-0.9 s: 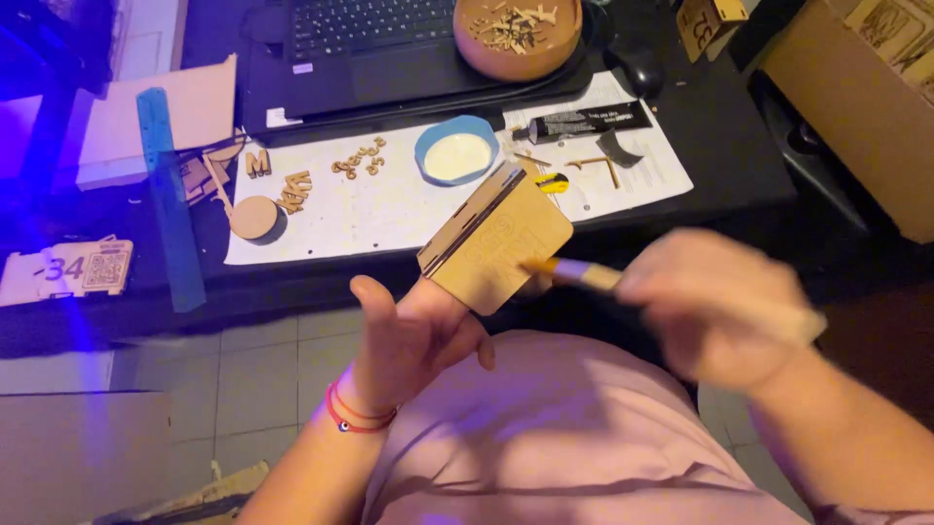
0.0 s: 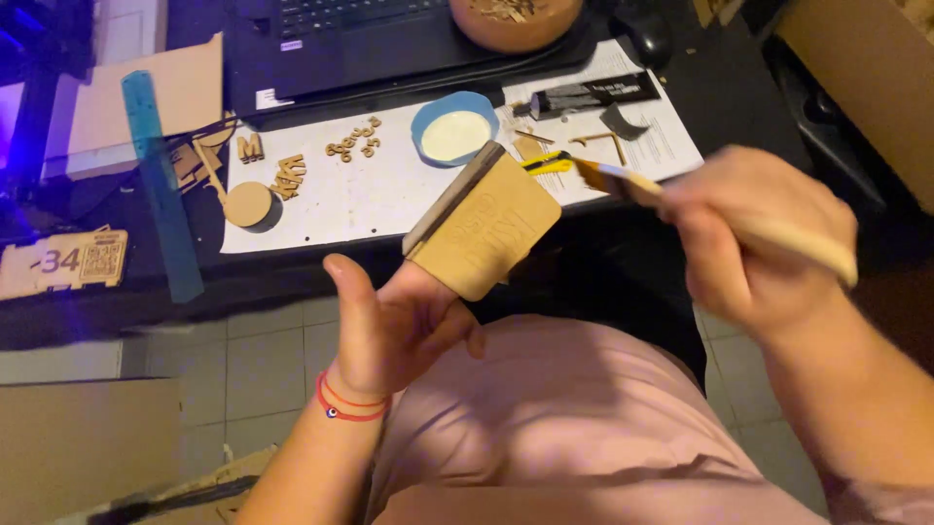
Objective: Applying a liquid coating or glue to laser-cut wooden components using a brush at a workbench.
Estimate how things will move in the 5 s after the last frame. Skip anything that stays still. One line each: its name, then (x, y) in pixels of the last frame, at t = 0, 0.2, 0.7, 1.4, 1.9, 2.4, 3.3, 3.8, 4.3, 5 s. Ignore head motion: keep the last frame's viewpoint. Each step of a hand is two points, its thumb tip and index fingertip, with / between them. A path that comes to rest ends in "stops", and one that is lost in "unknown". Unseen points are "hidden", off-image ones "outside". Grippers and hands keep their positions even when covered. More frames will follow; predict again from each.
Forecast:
wooden table sign numbered 30: (483, 220) (489, 211) (499, 216) (475, 205) (486, 215) (494, 201) (489, 201) (501, 202) (506, 208) (498, 198)
wooden-handled paintbrush: (708, 216) (557, 330) (599, 266) (523, 320) (549, 341) (610, 228) (608, 336) (623, 326) (596, 315) (615, 378)
left hand: (326, 264)/(503, 229) (339, 264)/(513, 218) (354, 272)/(512, 223) (328, 272)/(495, 194) (326, 284)/(513, 244) (356, 281)/(517, 216) (342, 271)/(447, 353) (364, 279)/(517, 221) (354, 265)/(515, 216) (325, 260)/(511, 203)
right hand: (677, 217)/(659, 215) (554, 346)/(544, 331) (595, 251)/(575, 254) (516, 348)/(514, 339) (525, 365)/(518, 341) (614, 223)/(591, 223) (585, 345)/(567, 319) (606, 347)/(586, 323) (574, 336)/(607, 334) (603, 396)/(569, 369)

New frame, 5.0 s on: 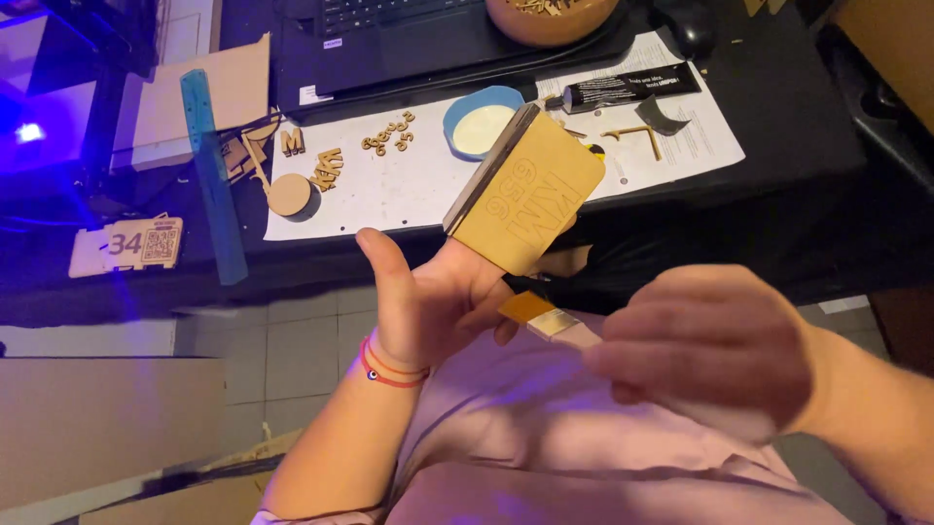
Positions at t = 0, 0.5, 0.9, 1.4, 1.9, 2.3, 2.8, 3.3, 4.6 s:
wooden table sign numbered 30: (525, 190) (520, 192) (533, 191) (546, 202) (508, 199) (407, 175) (395, 185) (416, 172) (422, 168)
wooden-handled paintbrush: (635, 366) (684, 260) (735, 195) (737, 199) (794, 265) (708, 160) (514, 100) (564, 57) (468, 149)
left hand: (361, 245)/(539, 196) (350, 276)/(544, 211) (352, 272)/(534, 192) (380, 301)/(562, 236) (380, 268)/(496, 241) (368, 198)/(389, 263) (425, 245)/(380, 250) (425, 235)/(392, 232) (435, 224)/(408, 224)
right hand: (622, 384)/(590, 357) (672, 268)/(640, 261) (695, 194)/(670, 187) (699, 191)/(668, 179) (776, 263)/(733, 253) (696, 142)/(678, 148) (500, 102)/(497, 103) (572, 37)/(556, 52) (469, 152)/(462, 148)

